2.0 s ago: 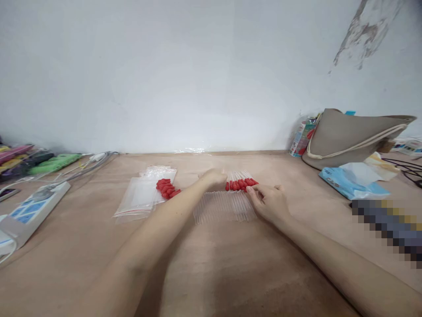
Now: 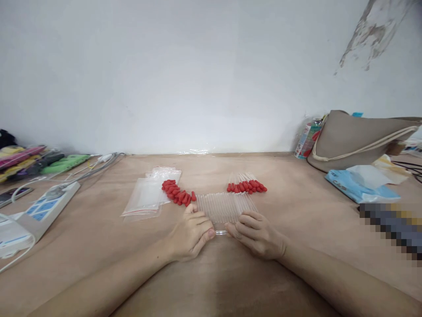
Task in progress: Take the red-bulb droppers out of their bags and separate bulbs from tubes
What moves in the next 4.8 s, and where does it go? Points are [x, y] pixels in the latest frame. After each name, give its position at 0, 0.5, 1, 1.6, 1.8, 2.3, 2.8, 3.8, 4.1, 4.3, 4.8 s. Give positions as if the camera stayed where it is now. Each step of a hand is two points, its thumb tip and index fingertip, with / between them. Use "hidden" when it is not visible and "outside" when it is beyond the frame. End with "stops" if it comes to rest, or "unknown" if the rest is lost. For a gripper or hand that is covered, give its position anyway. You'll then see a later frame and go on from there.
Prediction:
red rubber bulb: [213, 232] [174, 175] [166, 177] [173, 184] [173, 183] hidden hidden hidden hidden hidden hidden
clear dropper tube: [222, 232] [232, 197] [233, 207] hidden hidden hidden hidden hidden hidden hidden hidden
red rubber bulb: hidden hidden hidden hidden hidden [262, 186] [252, 192] [226, 208] [221, 212] [222, 213] [226, 218]
clear dropper tube: hidden hidden hidden hidden hidden hidden hidden [216, 206] [216, 211] [217, 213] [219, 217]
left hand: [213, 231]/[207, 239] [176, 176]/[180, 172] [177, 180]/[172, 180] [182, 183]/[177, 187] [182, 180]/[177, 184] [228, 185]/[229, 187] [227, 198]/[228, 194] [211, 207]/[213, 203] [214, 211]/[215, 210] [215, 214]/[211, 217] [215, 216]/[211, 221]
right hand: [235, 235]/[227, 232] [237, 201]/[232, 199] [233, 206]/[235, 209] [229, 206]/[235, 207] [238, 195]/[240, 198] [259, 184]/[259, 186] [246, 184]/[245, 184] [232, 212]/[225, 207] [223, 214]/[222, 212] [224, 216]/[227, 215] [231, 218]/[224, 217]

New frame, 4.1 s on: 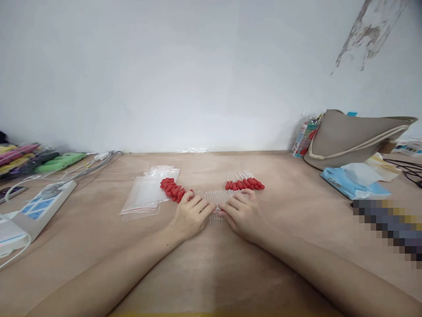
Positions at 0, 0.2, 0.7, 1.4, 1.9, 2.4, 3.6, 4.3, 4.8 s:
red rubber bulb: [220, 209] [221, 210] [225, 214] [258, 187] [262, 195] hidden hidden [259, 198] [259, 198]
clear dropper tube: [214, 209] [215, 210] [218, 214] [199, 197] [199, 200] hidden hidden hidden hidden
red rubber bulb: hidden hidden hidden hidden hidden hidden [228, 198] [221, 210] [224, 214]
clear dropper tube: hidden hidden hidden hidden hidden hidden [215, 196] [216, 210] [218, 214]
left hand: [213, 208]/[214, 207] [214, 211]/[210, 214] [214, 213]/[209, 219] [197, 202]/[205, 193] [200, 204]/[203, 206] [213, 226]/[214, 202] [206, 202]/[215, 189] [209, 214]/[216, 211] [209, 217]/[216, 212]
right hand: [221, 211]/[221, 209] [223, 213]/[226, 212] [230, 215]/[223, 214] [253, 190]/[255, 188] [262, 196]/[261, 196] [257, 192]/[261, 193] [235, 198]/[228, 193] [226, 215]/[219, 212] [234, 218]/[221, 213]

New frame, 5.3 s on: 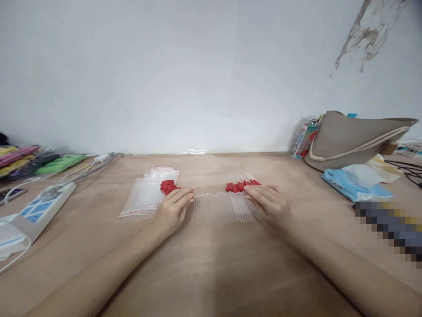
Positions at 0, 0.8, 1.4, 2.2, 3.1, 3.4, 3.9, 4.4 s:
red rubber bulb: [244, 204] [263, 191] [262, 194] stops
red rubber bulb: hidden hidden hidden hidden [227, 210] [225, 215] [225, 220] [223, 216]
clear dropper tube: hidden hidden hidden hidden [216, 210] [219, 214] [220, 219] [217, 216]
left hand: [192, 201]/[200, 197] [198, 209]/[200, 212] [204, 215]/[203, 211] [204, 215]/[205, 210] [212, 211]/[213, 208] [215, 215]/[219, 212] [214, 222]/[219, 220] [212, 216]/[215, 213]
right hand: [250, 200]/[242, 192] [260, 194]/[259, 193] [266, 187]/[265, 190] unknown

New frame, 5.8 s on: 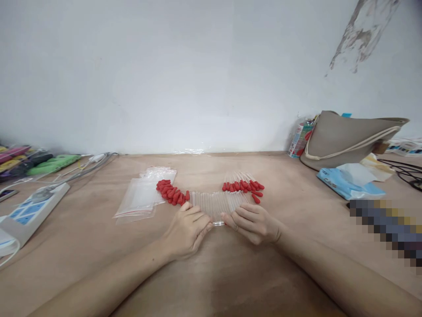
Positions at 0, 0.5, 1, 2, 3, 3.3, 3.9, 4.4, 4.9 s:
red rubber bulb: hidden [254, 175] [258, 188] hidden hidden hidden hidden hidden hidden
clear dropper tube: [218, 224] [191, 192] [191, 201] hidden hidden hidden hidden hidden hidden
red rubber bulb: hidden hidden hidden [254, 183] [219, 211] [222, 215] [222, 220] [244, 199] [260, 185]
clear dropper tube: hidden hidden hidden [249, 176] [209, 210] [214, 214] [216, 219] [193, 196] [198, 197]
left hand: [209, 225]/[206, 230] [184, 199]/[190, 191] [186, 201]/[188, 202] [199, 221]/[201, 206] [201, 210]/[210, 207] [208, 216]/[213, 213] [212, 221]/[211, 222] [193, 201]/[196, 203] [197, 203]/[199, 207]
right hand: [231, 221]/[225, 219] [256, 181]/[251, 175] [256, 193]/[259, 194] [254, 184]/[256, 186] [228, 213]/[225, 212] [218, 221]/[217, 211] [223, 222]/[220, 217] [242, 197]/[239, 194] [259, 187]/[259, 184]

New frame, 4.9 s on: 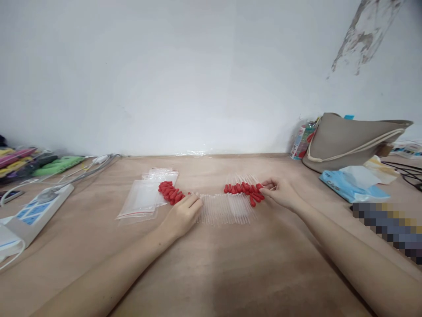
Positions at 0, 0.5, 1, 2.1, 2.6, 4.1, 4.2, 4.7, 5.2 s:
red rubber bulb: hidden hidden [259, 186] [225, 218] [225, 222] [260, 188] [259, 188] hidden hidden
clear dropper tube: hidden hidden [252, 179] [216, 217] [218, 222] [202, 200] [203, 201] hidden hidden
left hand: [199, 204]/[201, 208] [205, 217]/[206, 217] [210, 227]/[208, 209] [209, 219]/[215, 216] [215, 224]/[213, 229] [208, 214]/[207, 216] [210, 216]/[208, 216] [208, 216]/[209, 212] [208, 216]/[210, 212]
right hand: [261, 189]/[261, 186] [256, 190]/[258, 193] [258, 185]/[264, 189] [223, 223]/[220, 216] [228, 224]/[224, 218] [260, 189]/[261, 191] [258, 190]/[260, 191] [255, 186]/[256, 189] [261, 185]/[264, 191]

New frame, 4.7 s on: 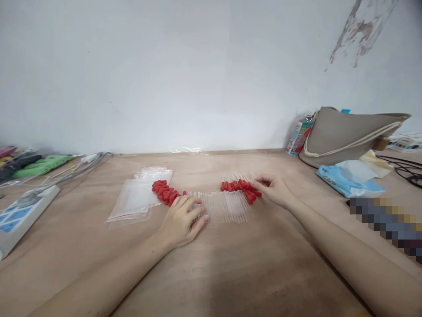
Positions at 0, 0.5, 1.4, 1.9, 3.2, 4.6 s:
red rubber bulb: hidden [257, 184] [224, 215] [227, 227] [260, 177] [255, 185]
clear dropper tube: hidden [251, 177] [213, 214] [215, 225] [200, 197] hidden
left hand: [205, 216]/[206, 212] [204, 216]/[207, 212] [202, 212]/[213, 209] [208, 225]/[210, 222] [197, 204]/[206, 198] [211, 224]/[216, 208]
right hand: [253, 183]/[253, 186] [258, 182]/[261, 188] [223, 219]/[217, 214] [219, 229]/[221, 234] [259, 179]/[259, 177] [258, 179]/[263, 186]

